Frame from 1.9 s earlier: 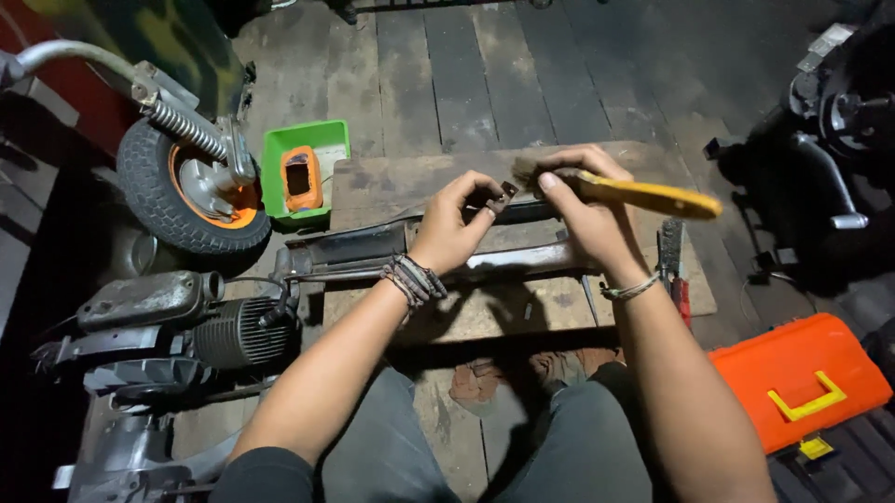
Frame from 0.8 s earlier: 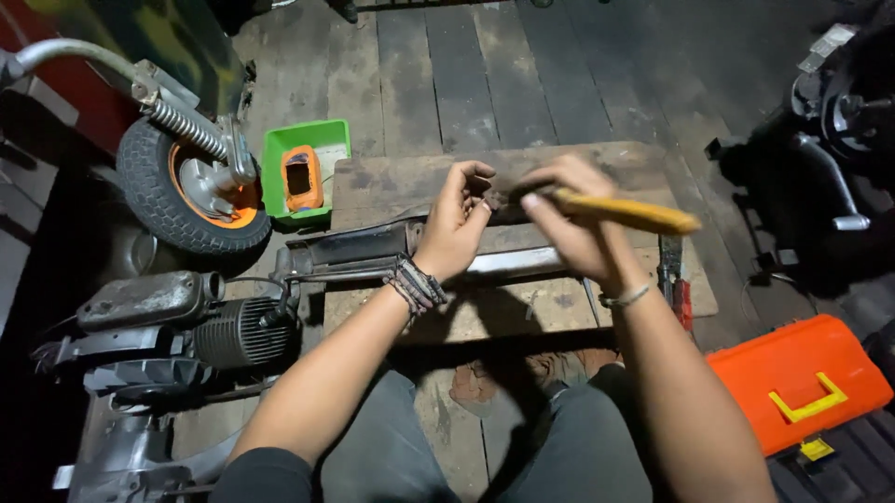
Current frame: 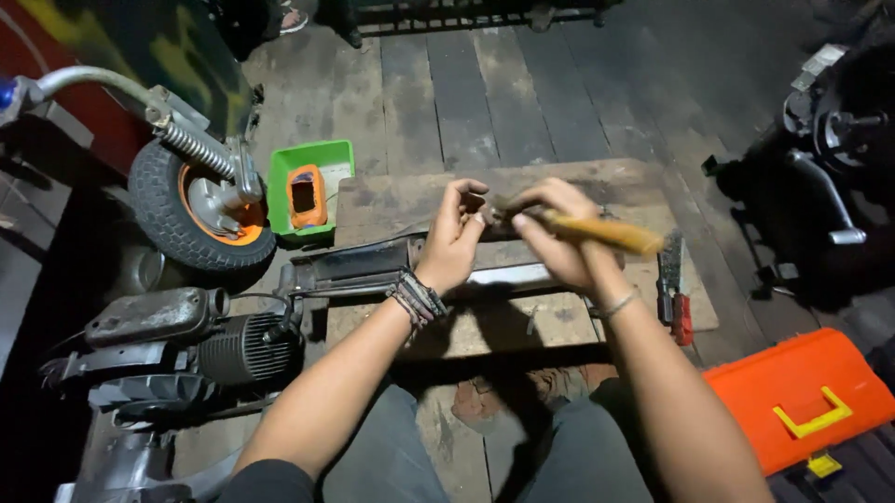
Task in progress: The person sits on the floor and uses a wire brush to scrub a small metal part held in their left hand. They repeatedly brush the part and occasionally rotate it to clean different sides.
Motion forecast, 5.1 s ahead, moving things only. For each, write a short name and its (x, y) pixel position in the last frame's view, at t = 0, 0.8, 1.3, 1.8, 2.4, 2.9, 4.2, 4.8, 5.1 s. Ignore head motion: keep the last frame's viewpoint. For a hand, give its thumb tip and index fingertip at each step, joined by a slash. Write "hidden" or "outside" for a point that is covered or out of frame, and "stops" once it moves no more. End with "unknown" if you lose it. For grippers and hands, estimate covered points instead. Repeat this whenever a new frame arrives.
yellow-handled brush: (576, 225) (614, 225) (585, 247) (533, 252) (528, 254) (536, 245) (586, 230) (545, 237) (565, 250)
small rusty metal bracket: (492, 211) (476, 202) (481, 205) (474, 209) (479, 213) (476, 215) (471, 203) stops
left hand: (477, 212)/(485, 187) (454, 203)/(465, 184) (460, 206)/(470, 185) (454, 205)/(463, 184) (459, 209)/(469, 192) (456, 209)/(455, 190) stops
right hand: (515, 218)/(511, 209) (544, 201)/(546, 196) (515, 212)/(510, 208) (496, 230)/(496, 226) (492, 224)/(488, 223) (499, 224)/(498, 223) (533, 210)/(537, 208) (506, 241)/(509, 240) (506, 223)/(507, 221)

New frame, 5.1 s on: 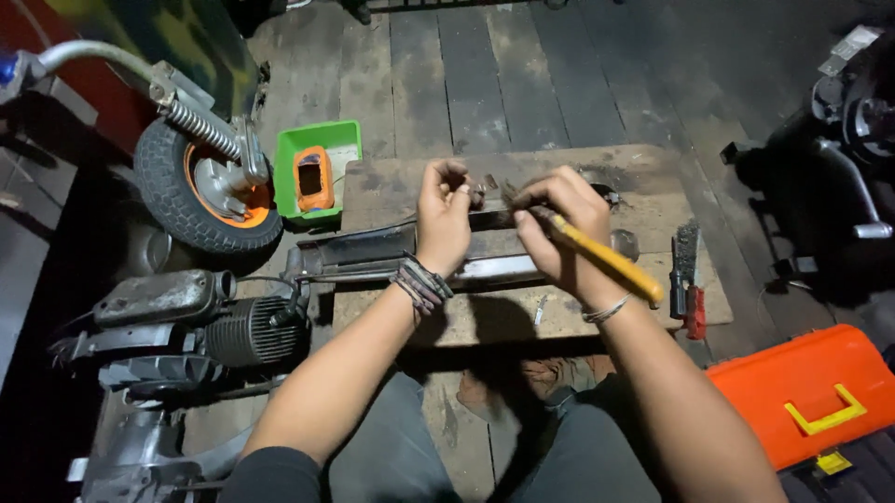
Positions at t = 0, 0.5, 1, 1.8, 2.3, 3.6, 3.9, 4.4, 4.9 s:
yellow-handled brush: (580, 240) (552, 272) (556, 258) (580, 234) (592, 224) (634, 202) (576, 251) (590, 212) (640, 197)
small rusty metal bracket: (482, 189) (492, 189) (493, 197) (493, 200) (503, 201) (482, 190) (493, 198) (470, 188) (495, 201)
left hand: (465, 188)/(464, 171) (478, 189)/(477, 171) (477, 190)/(476, 177) (479, 199)/(478, 184) (485, 194)/(484, 182) (462, 188)/(465, 175) (472, 190)/(476, 179) (453, 179)/(454, 164) (482, 200)/(486, 184)
right hand: (519, 211)/(520, 209) (503, 226)/(500, 223) (511, 216)/(510, 216) (523, 201)/(521, 198) (523, 212)/(522, 203) (557, 191)/(558, 182) (507, 209)/(506, 203) (528, 210)/(529, 209) (569, 176)/(570, 171)

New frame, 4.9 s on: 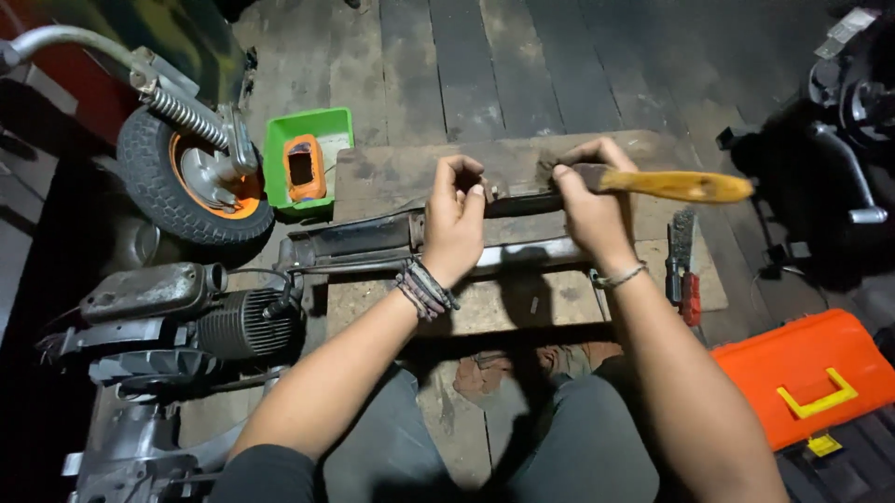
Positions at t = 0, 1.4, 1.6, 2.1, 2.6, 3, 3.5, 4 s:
yellow-handled brush: (636, 182) (608, 166) (649, 177) (615, 220) (597, 213) (594, 183) (553, 278) (567, 281)
small rusty metal bracket: (488, 189) (497, 200) (488, 188) (489, 192) (487, 194) (510, 203) (533, 199) (555, 219)
left hand: (475, 188)/(479, 170) (483, 190)/(486, 168) (473, 188)/(475, 163) (466, 188)/(480, 171) (468, 192)/(481, 174) (498, 205)/(516, 193) (531, 194)/(535, 187) (555, 214)/(561, 206)
right hand: (563, 161)/(565, 156) (534, 191)/(538, 186) (563, 163)/(564, 157) (534, 182)/(542, 173) (521, 197)/(530, 184) (589, 214)/(597, 221) (576, 287)/(576, 276) (675, 264)/(687, 267)

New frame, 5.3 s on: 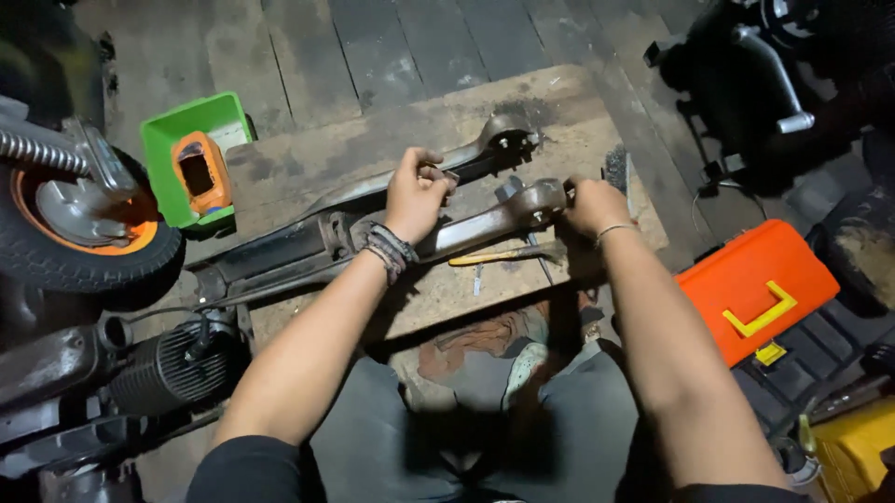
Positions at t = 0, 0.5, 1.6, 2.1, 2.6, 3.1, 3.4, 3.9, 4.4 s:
small rusty metal bracket: (446, 179) (437, 169) (254, 197) (292, 221) (324, 204) (351, 217) (411, 225) (437, 246) (425, 225)
metal motorcycle swingarm: (387, 219) (383, 224) (363, 235) (364, 237) (373, 234) stops
small silver metal sleeve: (477, 284) (477, 284) (477, 284) (477, 284) (470, 259) (463, 230) (461, 200) (452, 232) (441, 217)
left hand: (446, 181)/(439, 162) (436, 175)/(422, 136) (253, 204)/(230, 170) (291, 226)/(281, 199) (309, 203)/(305, 192) (346, 221)/(341, 203) (403, 224)/(409, 219) (437, 259)/(442, 248) (428, 237)/(421, 205)
right hand: (563, 207)/(568, 192) (558, 214)/(569, 204) (471, 168)/(465, 150) (485, 211)/(476, 191) (472, 265)/(475, 265) (451, 245)/(458, 227) (470, 216)/(463, 206) (447, 231)/(445, 236) (441, 213)/(438, 211)

